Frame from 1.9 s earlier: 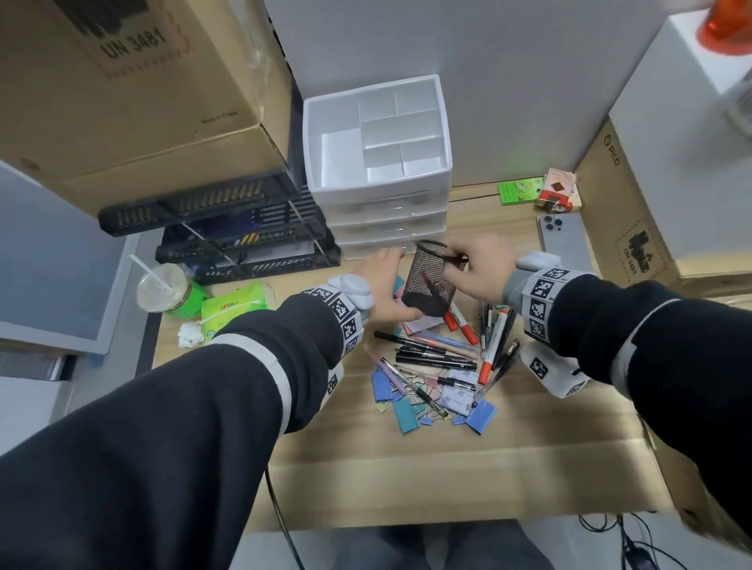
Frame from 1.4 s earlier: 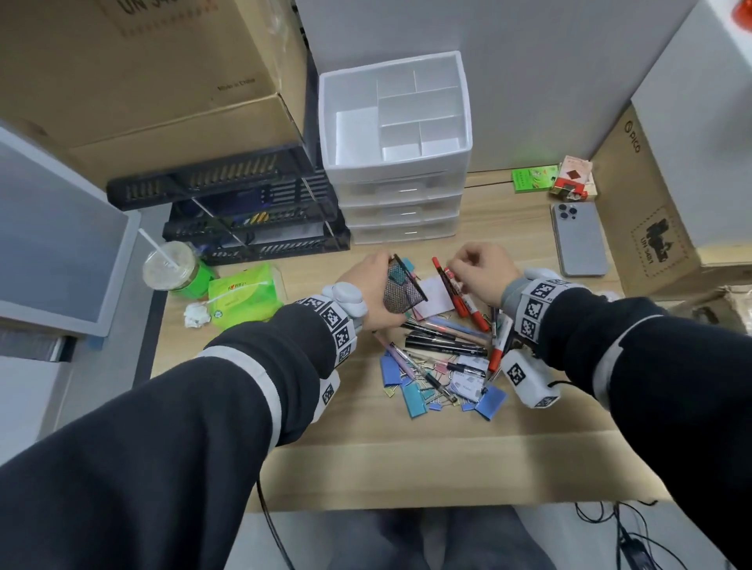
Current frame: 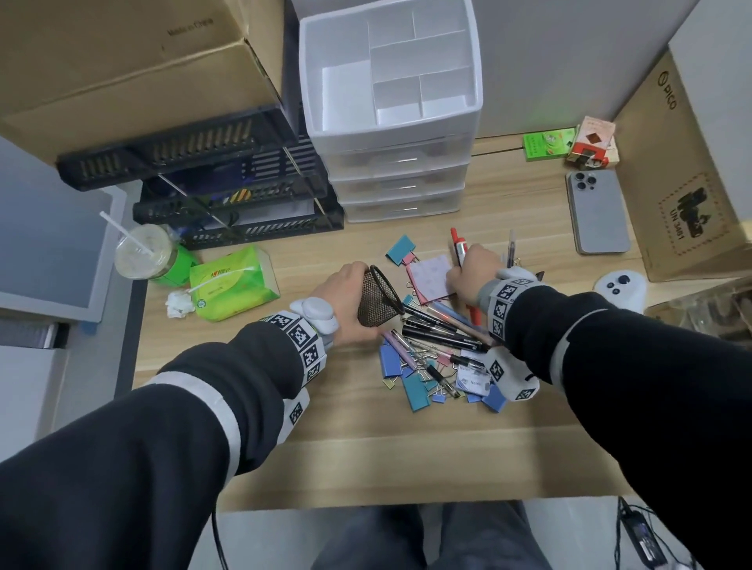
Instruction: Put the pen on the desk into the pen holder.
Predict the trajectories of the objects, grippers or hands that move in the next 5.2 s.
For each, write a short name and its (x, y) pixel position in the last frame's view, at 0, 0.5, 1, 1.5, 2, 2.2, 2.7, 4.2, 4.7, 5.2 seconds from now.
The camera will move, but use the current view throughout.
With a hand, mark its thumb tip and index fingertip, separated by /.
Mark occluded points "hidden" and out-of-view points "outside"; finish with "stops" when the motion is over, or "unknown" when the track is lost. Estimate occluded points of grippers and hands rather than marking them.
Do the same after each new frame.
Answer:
black mesh pen holder: (376, 297) (412, 293) (406, 309) (407, 310) (426, 302) (424, 299) (422, 298) (370, 312) (371, 308) (374, 298)
bunch of red-capped markers: (466, 273) (546, 294) (515, 312) (517, 304) (475, 251) (461, 260) (438, 288) (387, 300) (387, 297) (393, 287)
bunch of black markers: (442, 335) (442, 335) (442, 335) (442, 335) (442, 335) (442, 335) (442, 335) (421, 329) (442, 289) (415, 226)
left hand: (393, 332)/(367, 275) (412, 329)/(400, 267) (406, 340)/(396, 282) (409, 345)/(397, 283) (430, 342)/(415, 271) (434, 339)/(414, 276) (427, 333)/(413, 274) (383, 350)/(358, 295) (382, 346)/(357, 293) (388, 336)/(360, 282)
right hand: (459, 273)/(468, 272) (540, 280)/(539, 293) (496, 298)/(517, 310) (506, 287)/(518, 303) (463, 232)/(461, 231) (444, 244)/(438, 243) (431, 269)/(435, 263) (444, 343)/(440, 336) (441, 311)/(450, 303) (396, 242)/(408, 234)

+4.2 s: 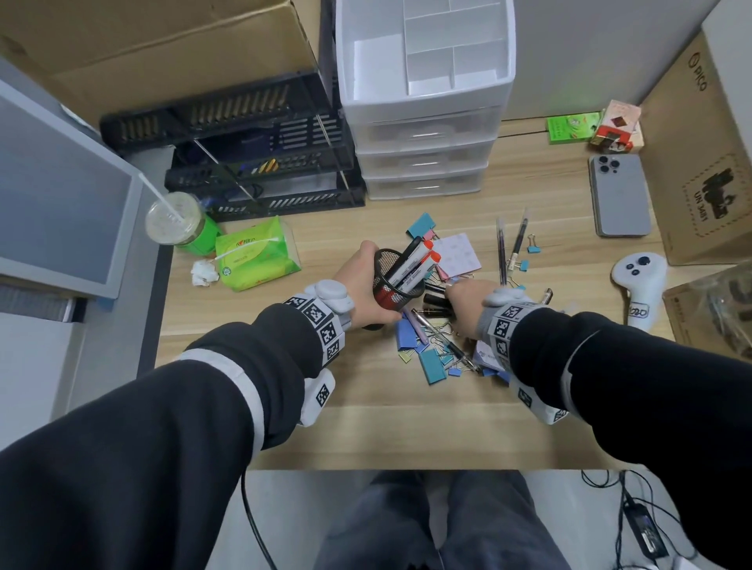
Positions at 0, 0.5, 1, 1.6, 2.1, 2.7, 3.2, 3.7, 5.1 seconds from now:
black mesh pen holder: (392, 281) (394, 276) (397, 266) (389, 274) (360, 287) (340, 284) (339, 285) (367, 272) (356, 280)
bunch of red-capped markers: (409, 269) (410, 266) (417, 256) (407, 272) (383, 279) (362, 278) (361, 280) (389, 267) (378, 275)
bunch of black markers: (438, 303) (464, 262) (445, 193) (409, 257) (369, 268) (346, 266) (346, 266) (376, 253) (365, 260)
bunch of pink, blue and black pens: (438, 336) (438, 336) (438, 336) (438, 336) (430, 319) (399, 280) (394, 276) (467, 269) (438, 267)
left hand: (404, 317)/(381, 265) (403, 313)/(381, 262) (411, 302)/(384, 251) (407, 309)/(381, 255) (372, 319)/(348, 269) (353, 318)/(328, 268) (352, 318)/(327, 266) (378, 305)/(355, 252) (368, 314)/(344, 262)
right hand: (460, 318)/(457, 311) (461, 284)/(469, 277) (424, 208)/(434, 203) (426, 212)/(427, 209) (441, 339)/(454, 336) (406, 280)/(412, 286) (399, 281)/(412, 285) (472, 281)/(477, 279) (433, 281)/(455, 285)

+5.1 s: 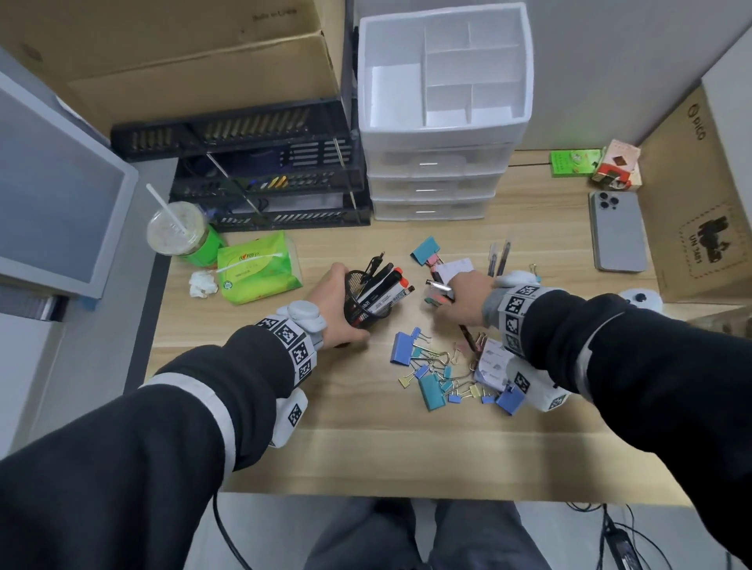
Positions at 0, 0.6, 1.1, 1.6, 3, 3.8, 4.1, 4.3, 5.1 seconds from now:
black mesh pen holder: (363, 300) (403, 287) (407, 290) (410, 279) (403, 295) (417, 306) (407, 301) (411, 299) (420, 303)
bunch of red-capped markers: (385, 296) (428, 281) (423, 276) (418, 270) (431, 277) (449, 291) (436, 284) (442, 285) hidden
bunch of black markers: (376, 283) (417, 268) hidden hidden (424, 282) (439, 294) (429, 288) (433, 286) hidden
bunch of pink, blue and black pens: (449, 295) (478, 212) (430, 231) (443, 248) (431, 291) (452, 299) (443, 291) (448, 290) hidden
bunch of clear gel pens: (499, 259) (499, 259) (499, 259) (499, 259) (546, 260) (547, 325) (561, 310) (557, 271) (447, 242)
left hand: (373, 335)/(352, 281) (411, 325)/(389, 270) (429, 322)/(400, 259) (427, 314)/(399, 261) (416, 333)/(388, 276) (425, 342)/(403, 281) (419, 339)/(394, 280) (421, 337)/(397, 278) (433, 341)/(404, 285)
right hand: (439, 305)/(461, 310) (459, 193)/(458, 196) (396, 235)/(407, 249) (425, 237)/(425, 238) (538, 255)/(536, 282) (542, 344)/(574, 335) (555, 300)/(556, 322) (549, 257)/(541, 259) (429, 235)/(429, 235)

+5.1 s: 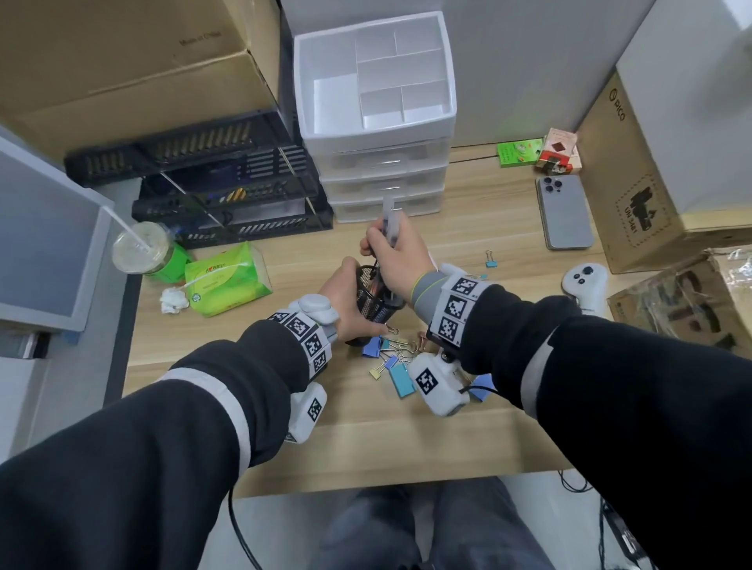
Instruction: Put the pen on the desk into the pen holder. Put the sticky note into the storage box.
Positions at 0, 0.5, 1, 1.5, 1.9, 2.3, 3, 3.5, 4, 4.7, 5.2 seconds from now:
black mesh pen holder: (375, 296) (378, 296) (377, 288) (379, 282) (400, 276) (467, 214) (476, 176) stops
bunch of red-capped markers: hidden hidden hidden (402, 255) (431, 250) (499, 181) (496, 152) stops
bunch of black markers: hidden hidden (383, 271) (389, 259) (418, 246) (487, 178) (488, 145) stops
bunch of pink, blue and black pens: hidden hidden (395, 277) (401, 268) (421, 259) (490, 195) (476, 159) stops
bunch of clear gel pens: (389, 235) (392, 241) (385, 259) (384, 255) (407, 249) (477, 183) (467, 154) stops
white printed sticky note pad: (457, 341) (457, 341) (457, 341) (457, 341) (457, 341) (457, 341) (457, 341) (457, 341) (455, 344) (453, 345) (461, 326)
left hand: (392, 331)/(360, 282) (392, 331)/(364, 280) (392, 325)/(364, 273) (393, 318)/(366, 266) (417, 310)/(398, 257) (388, 281)/(369, 243) (377, 289)/(364, 273) (416, 277)/(398, 273) (416, 279)/(403, 261) (428, 278)/(415, 268) (414, 277)/(410, 272)
right hand: (373, 231)/(375, 230) (376, 243)/(383, 233) (394, 238)/(396, 225) (407, 245)/(432, 231) (401, 296)/(400, 279) (455, 223)/(474, 198) (463, 191)/(502, 170) (445, 310)/(459, 294) (446, 341)/(455, 320) (466, 336)/(454, 321) (464, 321)/(465, 301)

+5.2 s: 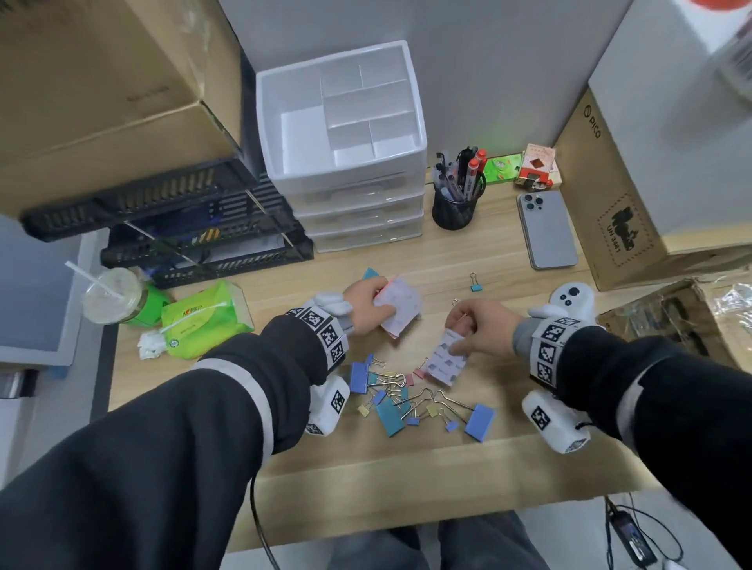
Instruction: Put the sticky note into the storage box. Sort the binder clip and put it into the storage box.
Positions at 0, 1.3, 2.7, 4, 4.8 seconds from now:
pale pink sticky note pad: (398, 306) hidden (302, 129) stops
white printed sticky note pad: (447, 357) (300, 117) stops
large teal binder clip: (390, 416) (390, 416) (390, 416) (385, 354) (421, 300)
large teal binder clip: (370, 274) (370, 274) (370, 274) (367, 281) (358, 295)
left hand: (395, 309)/(391, 303) (304, 201)/(284, 160) (294, 266)/(294, 226) (352, 318)/(354, 280) (359, 305)/(345, 292)
right hand: (450, 352)/(449, 331) (305, 95)/(288, 88) (338, 130)/(330, 116) (383, 371)/(386, 351) (415, 301)/(418, 300)

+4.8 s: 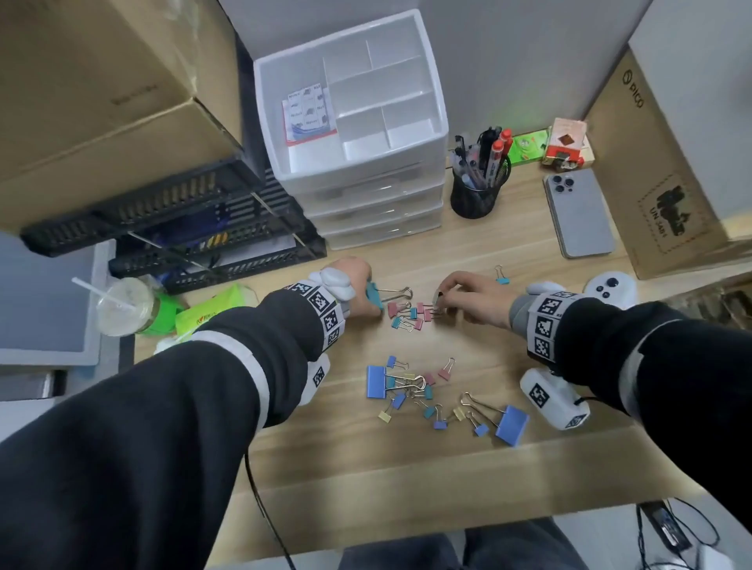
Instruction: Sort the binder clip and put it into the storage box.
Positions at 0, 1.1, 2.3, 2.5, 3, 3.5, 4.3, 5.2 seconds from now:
large teal binder clip: (442, 299) (380, 256) (401, 88) stops
large teal binder clip: (374, 294) (370, 248) (399, 84) stops
large blue binder clip: (376, 382) (376, 382) (376, 382) (376, 382) (376, 382) (375, 385) (377, 372) (364, 255)
large blue binder clip: (511, 425) (511, 425) (511, 425) (511, 425) (511, 425) (510, 429) (485, 395) (384, 270)
left hand: (376, 306)/(360, 292) (388, 280)/(377, 247) (331, 185)/(327, 168) (338, 181)/(332, 163) (338, 262)/(332, 258) (373, 382)/(369, 361) (385, 389)/(383, 354) (378, 273)/(381, 266)
right hand: (436, 301)/(439, 299) (409, 246)/(411, 261) (386, 37)/(385, 35) (393, 45)/(389, 26) (456, 166)/(465, 169) (500, 452)/(517, 410) (479, 409)/(474, 380) (373, 253)/(390, 241)

